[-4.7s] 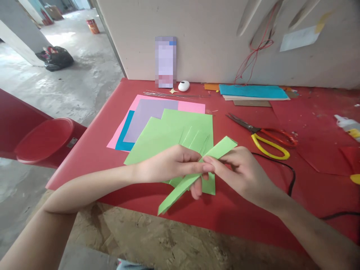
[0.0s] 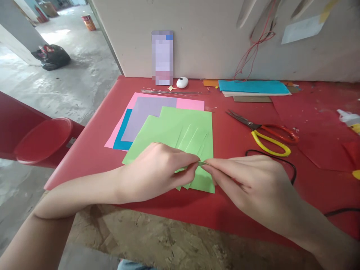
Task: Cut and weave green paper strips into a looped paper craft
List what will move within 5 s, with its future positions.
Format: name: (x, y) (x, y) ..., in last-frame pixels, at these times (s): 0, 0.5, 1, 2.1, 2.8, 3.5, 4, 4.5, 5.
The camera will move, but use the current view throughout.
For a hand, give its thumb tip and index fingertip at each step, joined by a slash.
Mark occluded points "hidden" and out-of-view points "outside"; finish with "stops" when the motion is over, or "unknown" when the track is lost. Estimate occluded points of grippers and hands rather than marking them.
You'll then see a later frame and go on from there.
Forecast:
folded green paper strip: (202, 163) (235, 160) (242, 144) (216, 158) (207, 157) (226, 160) (210, 167) (199, 188) (208, 182)
left hand: (194, 165)/(190, 177) (176, 157)/(167, 170) (188, 159)/(197, 170) (194, 158)/(203, 163) (194, 153)/(196, 158) (191, 155)/(198, 159) (207, 173)/(201, 172) (205, 185)/(203, 186) (204, 192)/(202, 195)

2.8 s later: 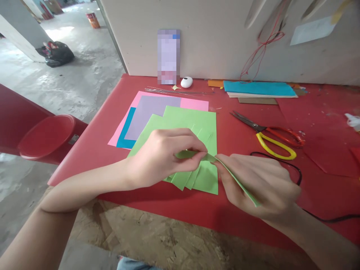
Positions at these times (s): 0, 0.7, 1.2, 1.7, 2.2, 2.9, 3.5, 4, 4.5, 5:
folded green paper strip: (214, 158) (235, 162) (216, 169) (204, 189) (214, 183) (198, 174) (213, 206) (216, 214) (233, 149) (210, 158)
left hand: (200, 153)/(202, 159) (197, 156)/(204, 160) (213, 174)/(207, 174) (211, 186)/(209, 188) (210, 193)/(208, 196) (205, 157)/(215, 162) (215, 193)/(213, 205) (211, 219)/(199, 231) unknown
right hand: (219, 164)/(212, 163) (225, 158)/(222, 168) (221, 172)/(213, 174) (210, 170)/(241, 192) (219, 159)/(248, 184) (203, 155)/(220, 164) (204, 174)/(228, 176) (207, 179)/(236, 181) (228, 123)/(259, 133) (208, 150)/(227, 168)

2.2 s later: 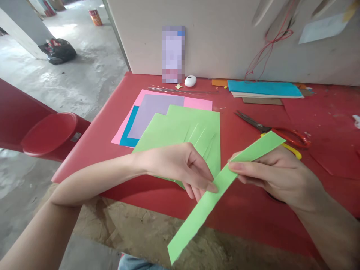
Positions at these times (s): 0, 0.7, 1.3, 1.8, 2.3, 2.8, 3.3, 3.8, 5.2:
folded green paper strip: (220, 184) (203, 174) (219, 206) (223, 215) (239, 149) (215, 158) (222, 153) (215, 145) (229, 140)
left hand: (216, 194)/(214, 197) (211, 157)/(221, 163) (221, 194)/(219, 206) (218, 219)/(205, 231) unknown
right hand: (226, 159)/(256, 186) (208, 155)/(226, 164) (210, 174)/(234, 177) (213, 179)/(243, 182) (234, 123)/(266, 134) (214, 150)/(232, 168) (222, 138)/(249, 157) (207, 144)/(221, 163) (211, 147)/(243, 166)

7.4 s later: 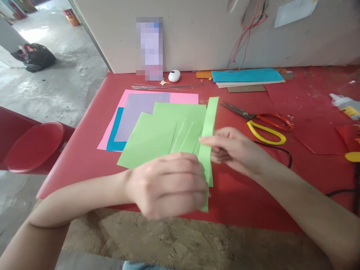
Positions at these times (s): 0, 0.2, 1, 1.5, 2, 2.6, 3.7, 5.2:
folded green paper strip: (206, 149) (252, 102) (251, 133) (264, 132) (258, 132) (249, 132) (185, 148) (207, 172)
right hand: (199, 132)/(231, 144) (234, 100)/(261, 114) (194, 146)/(206, 163) (234, 131)/(269, 167) unknown

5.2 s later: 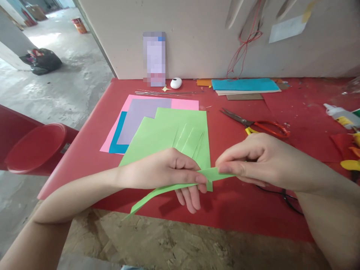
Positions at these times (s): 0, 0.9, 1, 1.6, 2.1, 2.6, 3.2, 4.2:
folded green paper strip: (207, 175) (200, 183) (206, 172) (200, 176) (201, 168) (202, 172) (197, 166) (197, 165)
left hand: (211, 181)/(206, 197) (211, 181)/(205, 200) (208, 176)/(200, 197) (195, 177)/(184, 189) (196, 171)/(173, 180) (197, 198)/(207, 191) (195, 210)/(202, 181) (190, 179)/(197, 176)
right hand: (212, 167)/(218, 183) (210, 176)/(208, 177) (226, 163)/(221, 167) (202, 169)/(207, 180) (217, 160)/(216, 166) (201, 166)/(208, 178) (201, 166)/(191, 160) (196, 188)/(193, 167)

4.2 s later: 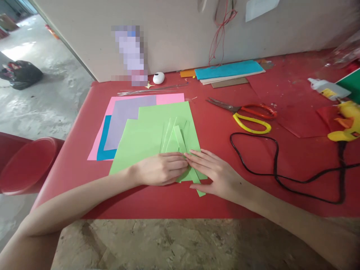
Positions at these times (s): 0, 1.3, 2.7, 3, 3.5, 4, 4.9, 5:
left hand: (182, 175)/(189, 170) (185, 159)/(181, 160) (190, 175)/(185, 178) (191, 180)/(186, 180) (192, 179)/(186, 181) (195, 184)/(190, 185) (195, 183)/(188, 185) (192, 179)/(186, 181)
right hand: (189, 183)/(184, 161) (196, 172)/(185, 160) (198, 173)/(184, 160) (200, 174)/(185, 161) (195, 180)/(185, 161) (196, 178)/(184, 163) (194, 178)/(183, 160) (193, 180)/(183, 160)

